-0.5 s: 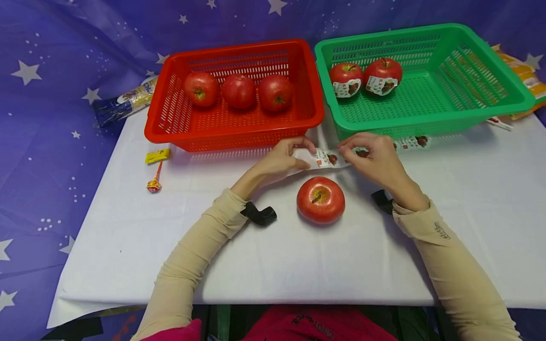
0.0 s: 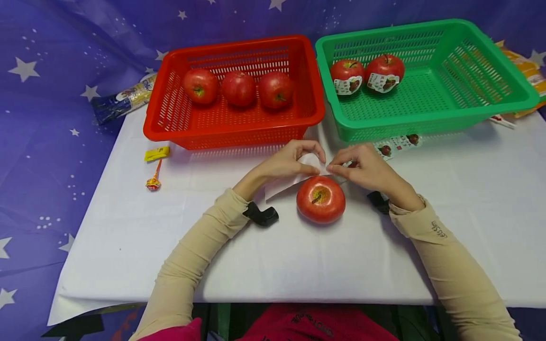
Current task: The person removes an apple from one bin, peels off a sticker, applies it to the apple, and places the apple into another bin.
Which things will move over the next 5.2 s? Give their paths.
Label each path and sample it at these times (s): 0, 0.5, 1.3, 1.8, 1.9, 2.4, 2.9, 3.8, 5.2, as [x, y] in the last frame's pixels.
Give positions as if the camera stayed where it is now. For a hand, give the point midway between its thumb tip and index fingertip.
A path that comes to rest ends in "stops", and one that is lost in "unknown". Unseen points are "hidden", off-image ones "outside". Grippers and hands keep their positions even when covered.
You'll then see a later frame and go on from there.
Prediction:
red apple: [321, 200] [321, 200] [326, 176] [326, 174] [326, 175] [328, 172] [326, 170] [328, 173] [327, 178]
strip of sticker backing paper: [348, 165] [347, 160] [356, 151] stops
white printed apple sticker: [331, 169] [386, 143] [348, 154] [344, 163] [344, 159] [355, 153] [343, 159] [341, 170] [333, 180]
left hand: [320, 166] [315, 160] [326, 174] [327, 177] [328, 177] [328, 177] [327, 175] [331, 166] [336, 176]
right hand: [329, 168] [384, 139] [354, 147] [345, 157] [346, 153] [348, 151] [333, 164] [326, 176] [334, 175]

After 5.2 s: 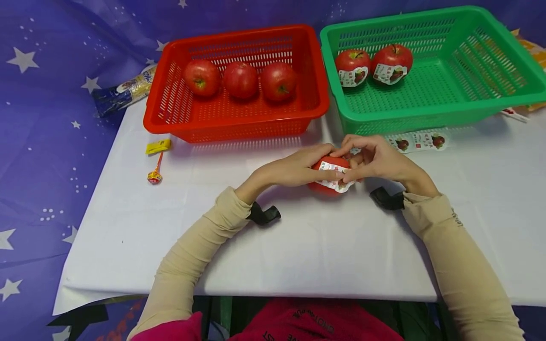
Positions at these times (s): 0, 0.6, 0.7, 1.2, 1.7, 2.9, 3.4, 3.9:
red apple: [330, 174] [331, 179] [332, 178] [335, 169] [358, 166] [425, 62] [431, 62] [431, 62]
white printed apple sticker: [336, 176] [336, 178] [337, 177] [342, 167] [370, 170] [418, 70] stops
left hand: [339, 171] [339, 168] [339, 166] [335, 156] [356, 91] [351, 93] [348, 114] unknown
right hand: [337, 170] [344, 174] [341, 173] [330, 173] [354, 170] [423, 64] unknown

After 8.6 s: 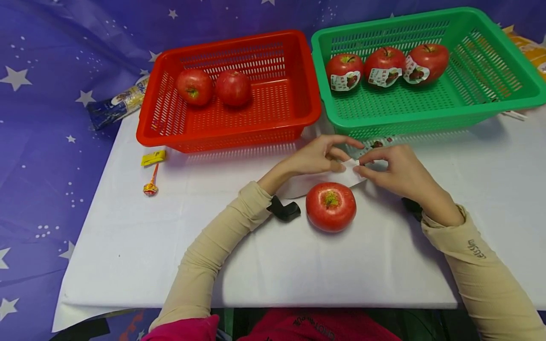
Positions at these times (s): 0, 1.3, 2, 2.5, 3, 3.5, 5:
red apple: [330, 207] [330, 207] [330, 207] [333, 188] [333, 178] stops
strip of sticker backing paper: [350, 170] [342, 157] [336, 149] stops
white printed apple sticker: [355, 164] hidden hidden [390, 151] [355, 176] [352, 178] [341, 182]
left hand: [353, 159] [326, 153] [338, 155] [342, 193] [341, 181] [345, 181] [341, 176]

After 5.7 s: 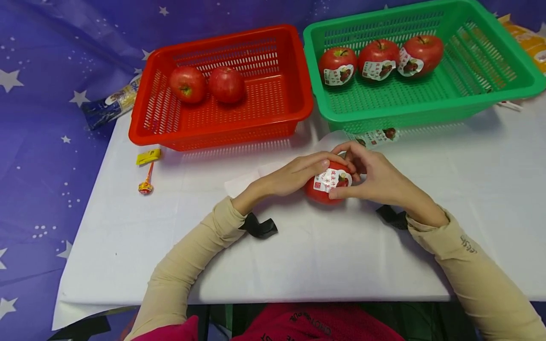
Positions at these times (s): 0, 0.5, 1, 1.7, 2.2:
red apple: [328, 182] [327, 189] [329, 192] [333, 186] [361, 51]
white printed apple sticker: [332, 181] [331, 188] [335, 197] [339, 194] [361, 64]
left hand: [339, 167] [340, 171] [344, 133] [331, 87] [331, 87]
right hand: [331, 176] [332, 183] [336, 199] [333, 185] [359, 50]

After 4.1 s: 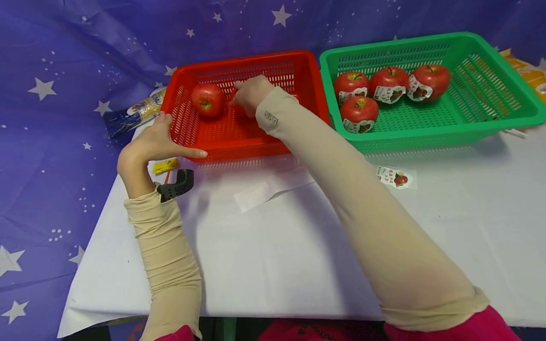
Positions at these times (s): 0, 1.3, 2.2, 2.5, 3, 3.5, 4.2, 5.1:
red apple: [244, 102] [282, 130] [315, 200] [316, 200] [326, 204] [335, 208] stops
strip of sticker backing paper: [308, 173] [308, 173] [308, 173] [308, 173] [335, 159] [348, 157] [345, 164] [348, 170]
left hand: [187, 130] [184, 136] [183, 133] [235, 142] [325, 203] [344, 162] [325, 169] [339, 165]
right hand: [239, 104] [280, 138] [327, 195] [356, 165] [355, 168] [358, 173] [365, 182] [362, 185]

